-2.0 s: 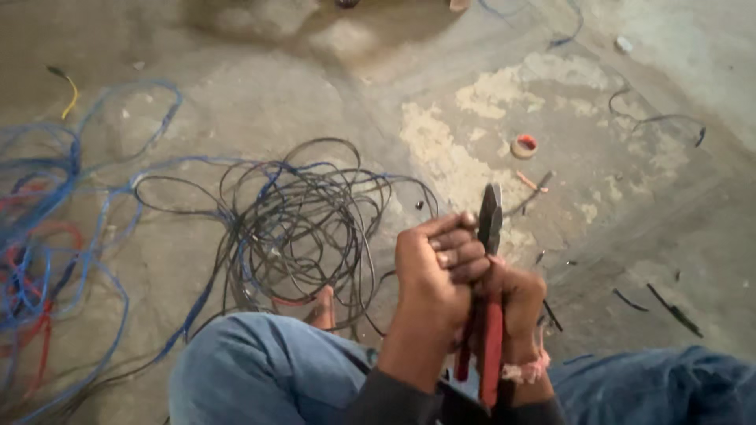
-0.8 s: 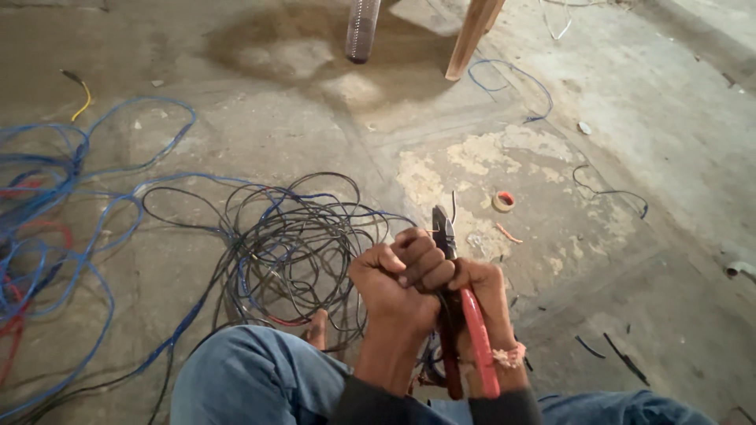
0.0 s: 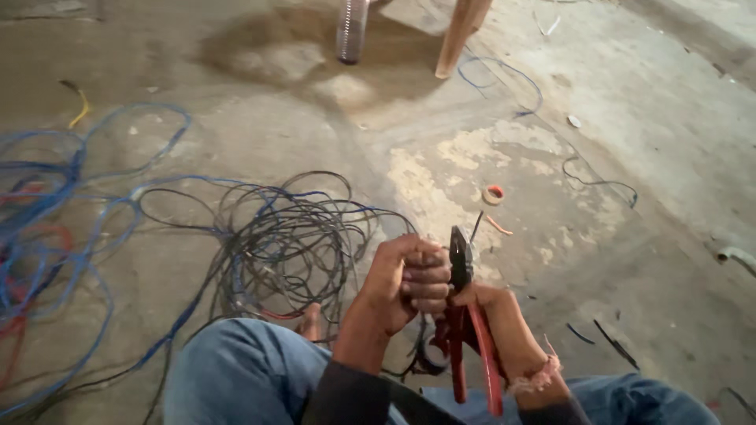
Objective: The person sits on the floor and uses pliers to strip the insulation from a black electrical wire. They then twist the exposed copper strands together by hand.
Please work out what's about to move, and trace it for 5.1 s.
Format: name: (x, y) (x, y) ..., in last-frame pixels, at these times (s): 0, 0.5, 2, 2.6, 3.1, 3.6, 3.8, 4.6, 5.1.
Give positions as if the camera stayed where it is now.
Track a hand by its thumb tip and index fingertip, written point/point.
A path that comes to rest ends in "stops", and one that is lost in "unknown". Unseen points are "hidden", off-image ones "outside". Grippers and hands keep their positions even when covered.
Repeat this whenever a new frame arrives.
red-handled pliers: (467, 301) (482, 323) (499, 303) (512, 295) (517, 291) (518, 293) (519, 297) (483, 308) (484, 309)
short black electrical wire: (475, 230) (497, 262) (479, 270) (487, 267) (488, 263) (490, 267) (491, 269) (465, 269) (458, 254)
left hand: (431, 245)/(407, 264) (467, 273)/(471, 278) (464, 268)/(459, 267) (464, 270)/(460, 268) (465, 267)/(459, 266) (472, 270)/(471, 270) (472, 268)/(470, 266) (454, 263)/(446, 258) (442, 251)/(442, 250)
right hand: (465, 297)/(449, 302) (467, 305)/(449, 309) (485, 303)/(473, 300) (496, 295)/(489, 287) (500, 289)/(497, 285) (501, 289)/(497, 287) (497, 281)/(496, 302) (476, 341)/(467, 351) (480, 344)/(465, 350)

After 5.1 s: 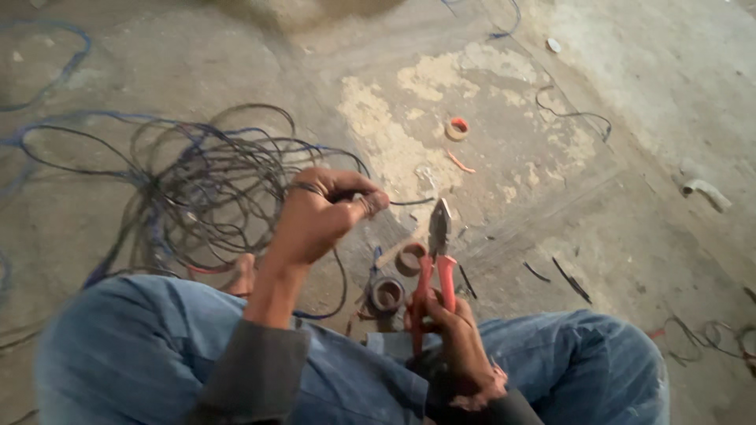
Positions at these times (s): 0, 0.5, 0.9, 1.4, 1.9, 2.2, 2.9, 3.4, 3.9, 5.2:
red-handled pliers: (436, 260) (454, 261) (449, 279) (444, 281) (428, 276) (426, 262) (462, 284) (496, 268) (423, 245) (424, 253)
short black electrical wire: (404, 203) (420, 214) (407, 233) (415, 247) (422, 242) (439, 222) (447, 245) (479, 213) (389, 189) (269, 156)
left hand: (385, 200)/(387, 198) (391, 215)/(392, 209) (391, 231)/(390, 221) (398, 241)/(399, 233) (409, 244)/(411, 244) (413, 232)/(412, 235) (439, 243)/(435, 255) (452, 213)/(436, 233) (354, 198)/(356, 191) (271, 176)/(276, 200)
right hand: (429, 295)/(414, 302) (443, 293)/(447, 267) (449, 295)/(478, 254) (444, 299)/(476, 256) (427, 299)/(448, 260) (415, 301)/(430, 260) (456, 327)/(436, 280) (497, 288)/(483, 291) (420, 232)/(419, 235) (422, 227)/(421, 242)

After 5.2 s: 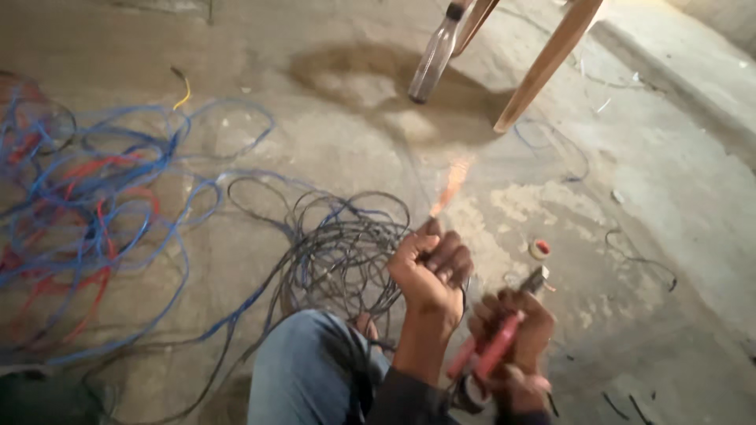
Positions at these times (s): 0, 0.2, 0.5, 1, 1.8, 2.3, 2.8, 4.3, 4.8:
red-handled pliers: (506, 325) (530, 342) (519, 351) (547, 337) (538, 339) stops
short black electrical wire: (430, 222) (458, 237) (478, 245) (531, 281) (578, 303) (584, 313) (547, 312) (528, 316) (518, 311)
left hand: (429, 235)/(425, 253) (448, 230)/(448, 258) (470, 238)/(478, 254) (523, 282)/(525, 286) (596, 351)/(590, 337) (517, 316)/(496, 312) (541, 323)/(538, 318) (525, 321)/(523, 321) (518, 318)/(518, 317)
right hand: (505, 302)/(503, 315) (521, 343)/(515, 345) (508, 367)/(519, 369) (532, 332)/(536, 324) (567, 311)/(558, 309) (594, 313)/(586, 311) (547, 319)/(547, 312) (538, 314)/(532, 310) (529, 315)/(524, 310)

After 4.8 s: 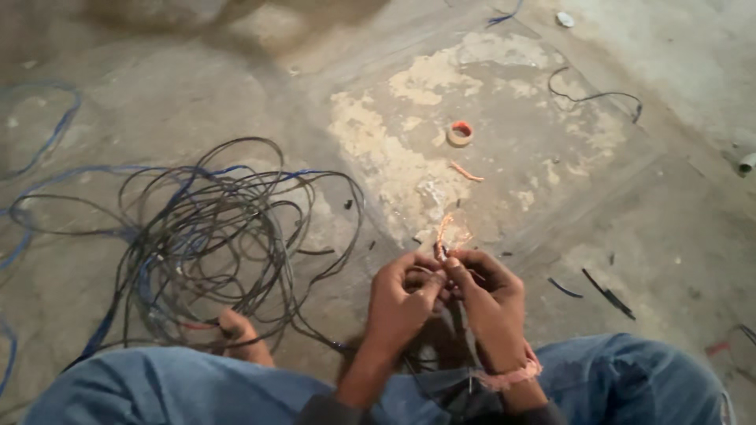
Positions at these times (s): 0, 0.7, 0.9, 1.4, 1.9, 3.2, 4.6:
left hand: (441, 274)/(442, 271) (437, 266)/(439, 265) (432, 262)/(436, 263) (437, 269)/(437, 266) (440, 271)/(442, 277) (433, 264)/(432, 265) (427, 253)/(427, 259)

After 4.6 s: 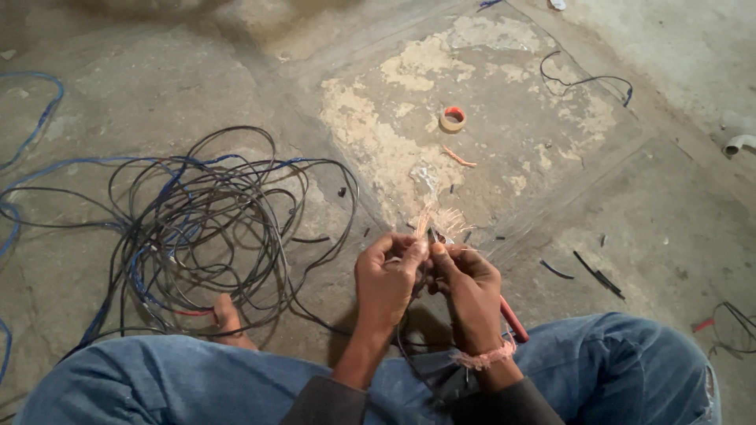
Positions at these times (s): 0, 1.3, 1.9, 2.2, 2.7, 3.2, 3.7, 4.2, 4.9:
short black electrical wire: (429, 248) (431, 253) (428, 256) (435, 255) (426, 255) (430, 256) (428, 253) (407, 250) (437, 251)
left hand: (419, 243)/(419, 249) (420, 241)/(423, 247) (414, 241)/(416, 248) (410, 238)/(413, 243) (413, 234)/(412, 237) (413, 239)/(413, 241) (412, 239)/(410, 239) (376, 224)/(386, 225) (368, 224)/(403, 243)
right hand: (441, 247)/(433, 254) (450, 244)/(443, 246) (437, 251)/(430, 255) (448, 246)/(442, 246) (437, 251)/(431, 252) (444, 251)/(437, 251) (446, 247)/(438, 253) (409, 266)/(406, 269) (428, 273)/(426, 261)

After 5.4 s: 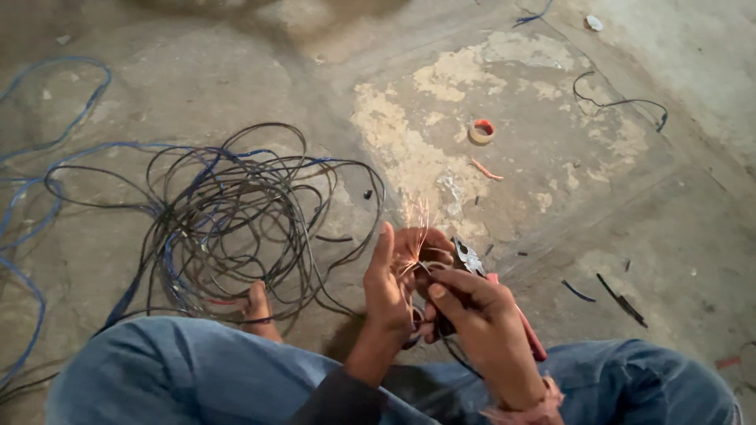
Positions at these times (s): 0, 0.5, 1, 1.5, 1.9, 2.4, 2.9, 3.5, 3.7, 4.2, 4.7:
short black electrical wire: (428, 272) (450, 264) (438, 266) (464, 258) (447, 260) (481, 249) (474, 264) (465, 266) (470, 261) (480, 257) (483, 257)
left hand: (379, 225)/(433, 237) (376, 226)/(419, 235) (372, 213)/(400, 224) (376, 209)/(399, 222) (387, 209)/(405, 223) (401, 214)/(425, 235) (408, 216)/(426, 236) (416, 219)/(426, 232) (418, 220)/(427, 234) (375, 210)/(404, 214) (333, 210)/(398, 188)
right hand: (435, 288)/(421, 281) (444, 273)/(454, 240) (446, 265)/(428, 268) (469, 254)/(432, 257) (455, 256)/(438, 259) (482, 245)/(480, 233) (480, 256)/(475, 231) (474, 261)/(468, 234) (478, 257)/(471, 225) (482, 250)/(476, 220) (489, 249)/(487, 222)

